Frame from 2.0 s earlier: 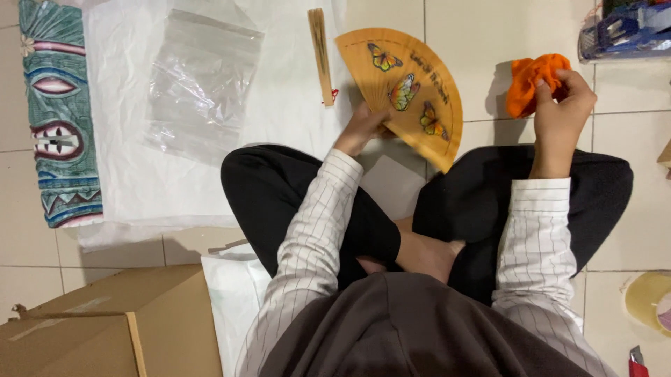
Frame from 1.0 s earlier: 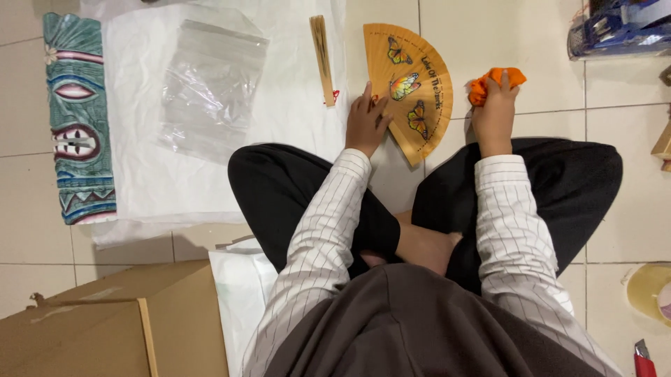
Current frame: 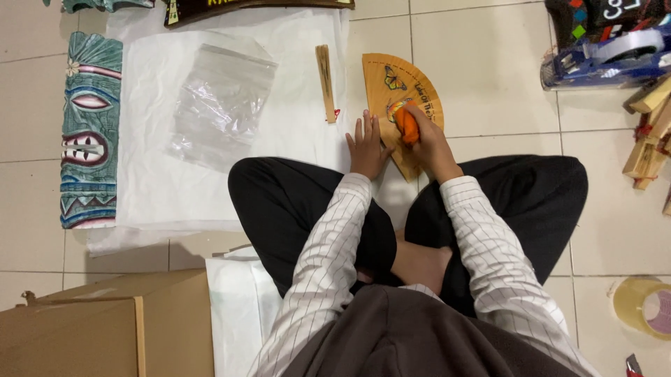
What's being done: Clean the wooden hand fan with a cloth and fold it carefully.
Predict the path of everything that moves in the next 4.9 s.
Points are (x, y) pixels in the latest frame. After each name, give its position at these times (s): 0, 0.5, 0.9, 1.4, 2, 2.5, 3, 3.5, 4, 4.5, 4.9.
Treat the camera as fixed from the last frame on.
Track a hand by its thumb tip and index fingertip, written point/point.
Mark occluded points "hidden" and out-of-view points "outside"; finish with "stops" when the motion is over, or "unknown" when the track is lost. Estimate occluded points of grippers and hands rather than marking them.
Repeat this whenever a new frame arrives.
wooden hand fan with butterfly print: (404, 106) (408, 113) (408, 123) (411, 126) (409, 131) (405, 130) (401, 131) stops
orange cloth: (406, 124) (401, 127) (423, 148) (422, 150) (429, 142) (392, 148) (376, 151) (390, 171) (381, 158) (370, 153) (378, 151)
left hand: (396, 146)/(375, 116) (395, 155)/(379, 119) (393, 161)/(379, 124) (405, 156)/(395, 133) (386, 153)/(375, 126) (375, 144)/(373, 131) (366, 146)/(366, 131) (371, 147)/(367, 133) (369, 144)/(368, 132) stops
right hand: (410, 134)/(405, 108) (398, 153)/(393, 141) (435, 143)/(431, 129) (421, 150)/(423, 130) (427, 141)/(440, 116) (390, 154)/(389, 136) (385, 159)/(374, 142) (400, 180)/(389, 165) (386, 164)/(375, 149) (374, 166)/(367, 147) (379, 169)/(372, 163)

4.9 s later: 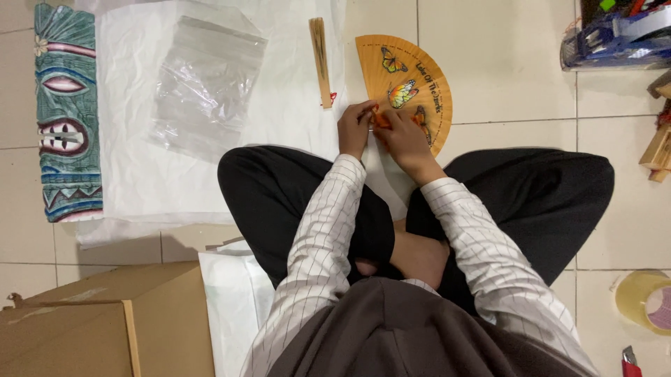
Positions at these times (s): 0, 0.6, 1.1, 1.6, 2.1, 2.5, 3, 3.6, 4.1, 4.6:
orange cloth: (385, 119) (442, 166) (405, 135) (428, 137) (431, 151) (424, 145) (420, 137) (411, 152) (435, 130) (425, 125)
left hand: (370, 113)/(376, 101) (367, 111)/(373, 102) (384, 118)/(370, 105) (385, 118)/(369, 104) (387, 119)/(369, 105) (388, 118)/(369, 104) (388, 118)/(368, 104) (387, 117)/(368, 103) (389, 120)/(368, 104) (391, 132)/(370, 101)
right hand: (386, 138)/(379, 132) (451, 168)/(438, 160) (415, 146)/(401, 133) (435, 144)/(428, 135) (439, 155)/(437, 144) (428, 148)/(422, 140) (423, 141)/(420, 133) (414, 156)/(407, 151) (435, 138)/(426, 127) (431, 127)/(420, 112)

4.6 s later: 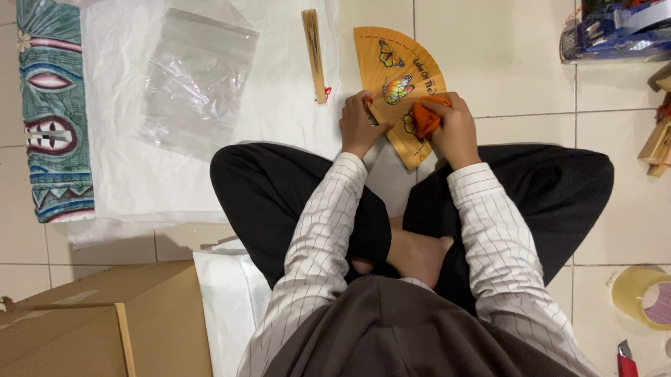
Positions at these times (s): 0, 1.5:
wooden hand fan with butterfly print: (402, 90) (421, 100)
orange cloth: (427, 117) (397, 120)
left hand: (392, 125)/(370, 93) (375, 117)/(377, 106)
right hand: (432, 119)/(422, 104) (404, 124)/(394, 112)

